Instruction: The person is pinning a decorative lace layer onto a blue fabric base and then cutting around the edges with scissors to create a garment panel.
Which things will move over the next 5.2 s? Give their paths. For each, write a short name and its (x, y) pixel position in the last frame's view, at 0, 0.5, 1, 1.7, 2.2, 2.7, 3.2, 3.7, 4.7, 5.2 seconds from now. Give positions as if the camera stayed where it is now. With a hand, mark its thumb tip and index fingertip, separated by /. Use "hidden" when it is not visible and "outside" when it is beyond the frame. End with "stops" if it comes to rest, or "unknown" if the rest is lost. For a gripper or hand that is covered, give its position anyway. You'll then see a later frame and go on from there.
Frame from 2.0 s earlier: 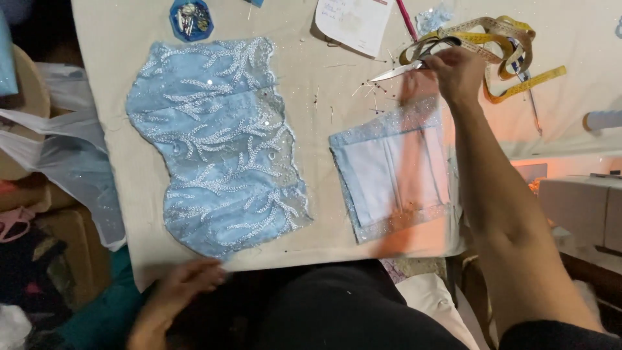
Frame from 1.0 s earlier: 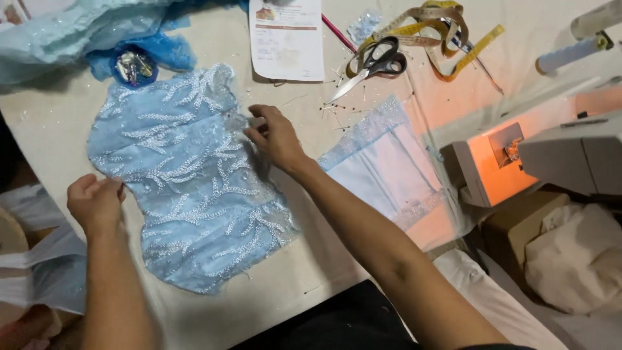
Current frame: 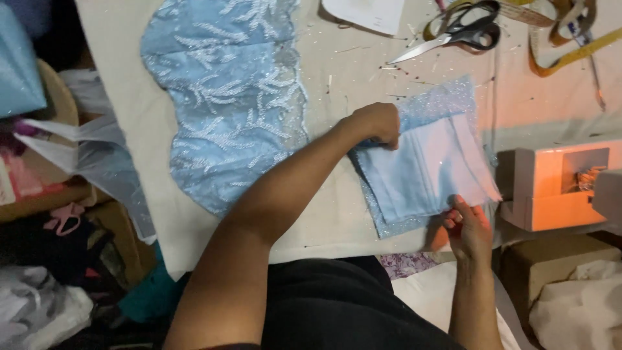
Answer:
blue embroidered lace bodice: (231, 92) (231, 92) (231, 92) (231, 92) (231, 92) (227, 88) (201, 56) (189, 62) stops
plain light blue fabric panel: (426, 167) (307, 157) (227, 154) (321, 213) (329, 183) stops
sparkly blue lace panel: (432, 105) (432, 105) (432, 105) (432, 105) (432, 105) (432, 105) (432, 105) (432, 105) (387, 164) (385, 172)
left hand: (394, 149)/(391, 137) (254, 171)/(254, 168) (209, 192)/(204, 180) (266, 179)/(276, 175) (236, 128)/(194, 102) (172, 47)/(157, 49) (180, 50)/(164, 24) (359, 162)/(332, 180) (344, 145)/(339, 145) (334, 180)/(328, 175)
right hand: (456, 198)/(460, 204) (377, 153)/(386, 163) (271, 143)/(289, 124) (338, 254)/(349, 251) (466, 151)/(504, 140) (325, 114)/(323, 125) (487, 73)/(498, 65) (455, 178)/(475, 163) (384, 176)/(388, 174) (419, 167)/(419, 166)

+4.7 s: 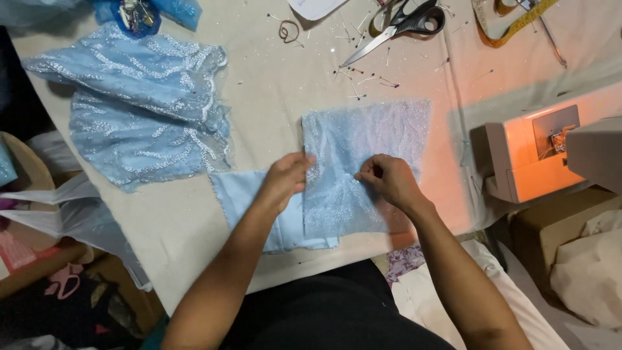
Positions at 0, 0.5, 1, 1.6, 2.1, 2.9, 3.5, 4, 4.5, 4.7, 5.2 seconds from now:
plain light blue fabric panel: (267, 212) (267, 212) (267, 212) (267, 212) (267, 212) (267, 212) (267, 212) (257, 227) (264, 224) (236, 216) (204, 215)
sparkly blue lace panel: (362, 165) (362, 173) (358, 174) (367, 167) (370, 167) (370, 166) (358, 172) (361, 173) (392, 156) stops
left hand: (312, 157)/(309, 156) (312, 192)/(306, 188) (305, 179)/(302, 172) (303, 184)/(313, 159) (328, 192)/(316, 178) (310, 206)/(308, 206) (268, 189)/(259, 165) (232, 206)/(240, 198) (219, 204)/(229, 191) (183, 198)/(200, 182) (179, 182)/(178, 157)
right hand: (358, 179)/(362, 176) (390, 163)/(391, 162) (406, 109)/(414, 103) (306, 179)/(316, 160) (328, 165)/(322, 162) (326, 167)/(320, 155) (427, 64)/(426, 59) (394, 165)/(420, 168) (432, 157)/(465, 137) (440, 179)/(464, 165) (454, 180)/(461, 180)

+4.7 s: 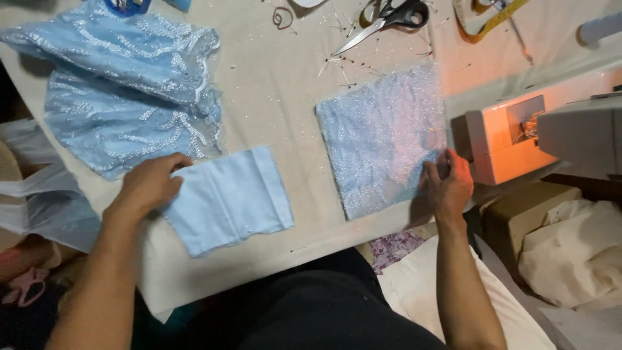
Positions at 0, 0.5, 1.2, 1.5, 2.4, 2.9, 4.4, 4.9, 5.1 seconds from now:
plain light blue fabric panel: (228, 199) (193, 200) (185, 193) stops
black-handled scissors: (381, 22) (381, 22) (381, 22) (381, 22) (381, 22) (381, 22) (381, 22) (380, 25) (374, 34)
sheer glitter tulle piece: hidden hidden (386, 132) (393, 133) (397, 120) (394, 122) (382, 136) stops
left hand: (172, 181)/(189, 166) (167, 164)/(166, 140) (388, 178)/(394, 160) (415, 156)/(411, 149) (392, 143)/(394, 144) (402, 149)/(399, 145) (381, 168)/(394, 158) (361, 160)/(372, 149) (384, 161)/(389, 145)
right hand: (426, 163)/(448, 149) (439, 163)/(445, 163) (433, 160)/(442, 158) (433, 162)/(439, 161) (398, 163)/(414, 154) (425, 149)/(424, 147) (439, 174)/(461, 145) (419, 25)/(410, 11) (409, 17)/(405, 10)

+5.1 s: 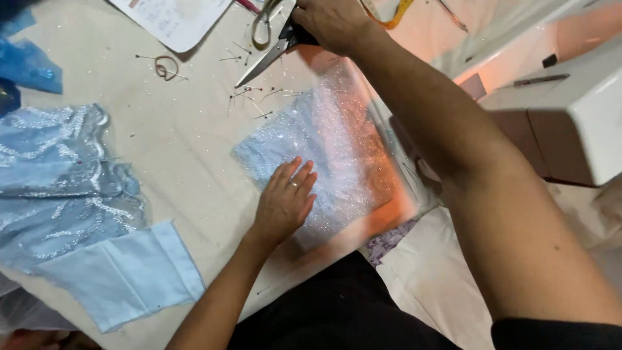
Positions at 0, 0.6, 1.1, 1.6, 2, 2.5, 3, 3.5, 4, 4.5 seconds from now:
black-handled scissors: (282, 45) (450, 210) (444, 194) (432, 196) (425, 196) (428, 194) (418, 202) (415, 208) (409, 213) (400, 217)
left hand: (316, 192)/(315, 176) (329, 228)/(343, 207) (368, 198)/(381, 172) (370, 200)/(385, 174) (371, 205)/(386, 182) (355, 235)/(353, 223) (345, 240)/(339, 234) (358, 214)/(376, 193) stops
right hand: (307, 22)/(301, 14) (448, 247)/(468, 230) (490, 208)/(479, 189) (479, 209)/(468, 186) (461, 207)/(461, 191) (465, 203)/(464, 185) (461, 197)/(451, 192) (457, 198)/(435, 190) (444, 209)/(433, 199) (437, 210)/(423, 201)

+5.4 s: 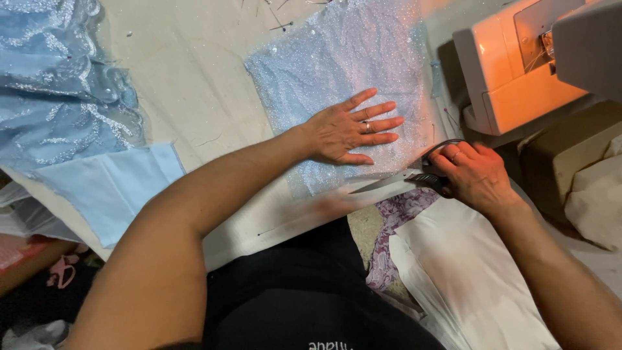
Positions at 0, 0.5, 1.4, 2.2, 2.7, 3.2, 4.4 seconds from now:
black-handled scissors: (410, 174) (401, 177) (380, 180) (350, 187) (335, 215) outside outside
sheer glitter tulle piece: (342, 91) (342, 91) (342, 91) (342, 91) (342, 91) (342, 91) (329, 110)
left hand: (372, 165)/(401, 137) (372, 164)/(401, 137) (372, 160)/(401, 135) (373, 158)/(400, 135) (373, 157)/(400, 133) (361, 168)/(374, 131) (298, 180)/(285, 171)
right hand: (433, 172)/(435, 156) (440, 169)/(431, 160) (415, 183)/(415, 173) (386, 186)/(383, 178) (361, 214)/(356, 204) outside (341, 148)/(351, 149)

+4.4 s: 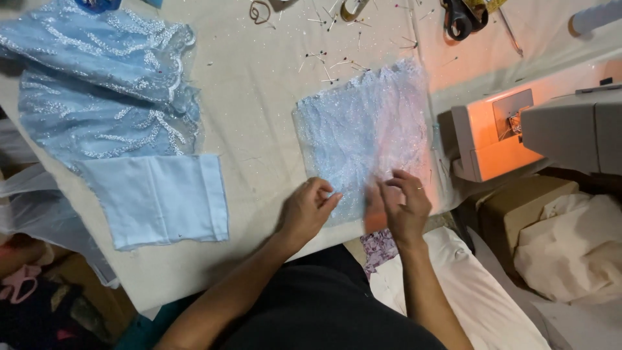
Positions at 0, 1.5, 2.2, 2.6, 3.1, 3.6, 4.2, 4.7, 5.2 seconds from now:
plain light blue fabric panel: (157, 199) (167, 199) outside (76, 270) (216, 206) stops
sheer glitter tulle piece: (360, 151) (221, 202) (226, 211) (248, 207) (341, 171) (213, 224) (229, 199) stops
left hand: (342, 201)/(330, 193) (119, 206)/(97, 209) outside (27, 310)/(31, 268) (166, 219)/(139, 215) (69, 251)/(145, 223) (172, 244)/(172, 239) (159, 235)/(158, 236) (157, 234)/(160, 233)
right hand: (376, 180)/(385, 181) (197, 261)/(195, 207) (221, 231)/(229, 193) (283, 197)/(287, 202) (333, 214)/(318, 175) (240, 224)/(237, 184) (264, 206)/(273, 196) (264, 199)/(275, 190) (268, 197)/(278, 188)

